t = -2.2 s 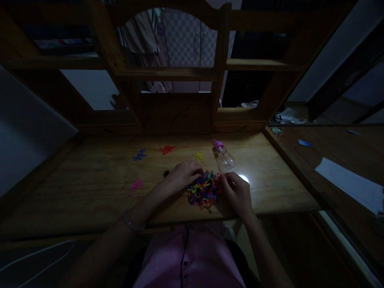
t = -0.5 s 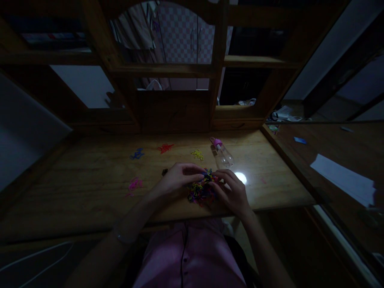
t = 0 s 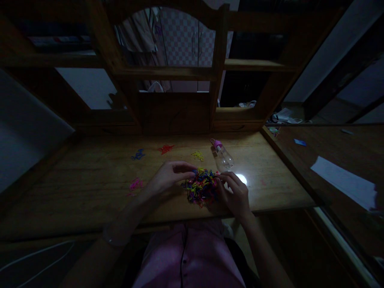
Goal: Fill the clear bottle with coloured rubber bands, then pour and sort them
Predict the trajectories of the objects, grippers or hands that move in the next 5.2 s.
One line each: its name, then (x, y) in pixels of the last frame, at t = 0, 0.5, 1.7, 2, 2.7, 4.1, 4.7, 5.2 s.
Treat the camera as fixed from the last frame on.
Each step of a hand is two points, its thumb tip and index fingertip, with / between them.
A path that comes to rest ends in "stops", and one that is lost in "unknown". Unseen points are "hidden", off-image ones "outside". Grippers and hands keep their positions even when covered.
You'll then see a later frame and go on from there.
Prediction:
blue rubber band: (196, 172) (136, 151) hidden hidden hidden hidden hidden hidden
left hand: (195, 175)/(197, 169) (138, 150)/(136, 147) (190, 189)/(197, 182) (188, 191)/(195, 187) (203, 193)/(207, 192) (200, 189)/(203, 187) (201, 189)/(202, 188) (199, 183)/(198, 183)
right hand: (219, 181)/(216, 180) (218, 177)/(214, 177) (232, 175)/(222, 179) (235, 173)/(225, 177) (234, 174)/(223, 178) stops

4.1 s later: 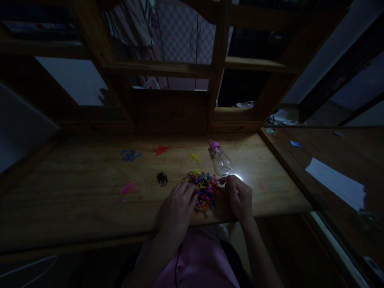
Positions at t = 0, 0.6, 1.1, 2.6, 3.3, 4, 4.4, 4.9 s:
left hand: (196, 194)/(200, 192) (197, 194)/(199, 193) (195, 188)/(195, 188) (146, 167)/(144, 167) (196, 173)/(202, 170) (195, 169)/(197, 166) (196, 172)/(195, 170) (195, 174)/(193, 172)

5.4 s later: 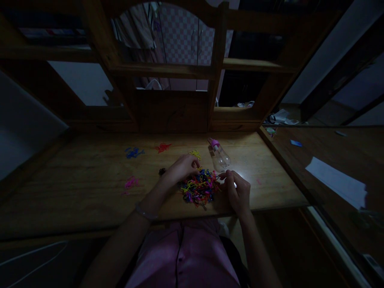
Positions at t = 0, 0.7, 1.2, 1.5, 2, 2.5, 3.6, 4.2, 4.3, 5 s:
yellow rubber band: (199, 169) (199, 167) (194, 163) (191, 150) hidden hidden hidden hidden hidden hidden
yellow rubber band: hidden hidden hidden hidden hidden hidden (202, 169) (202, 167) (200, 165) (190, 150)
left hand: (198, 172)/(200, 168) (199, 170)/(199, 168) (193, 163)/(192, 161) (190, 152)/(191, 151) (190, 148)/(196, 147) (195, 149)/(197, 143) (199, 169)/(201, 170) (200, 168)/(206, 169) (200, 167)/(207, 166) (187, 153)/(190, 152)

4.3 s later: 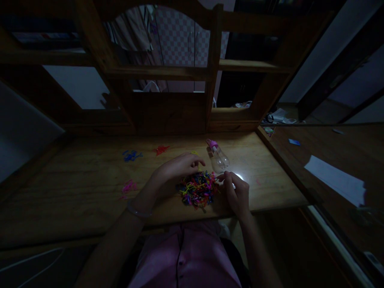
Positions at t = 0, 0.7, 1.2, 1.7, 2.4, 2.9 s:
yellow rubber band: (199, 167) (189, 151) (191, 149) hidden hidden hidden
left hand: (198, 169)/(205, 167) (185, 155)/(189, 154) (190, 154)/(191, 153) (196, 172)/(198, 173) (196, 176)/(197, 175) (194, 169)/(195, 171)

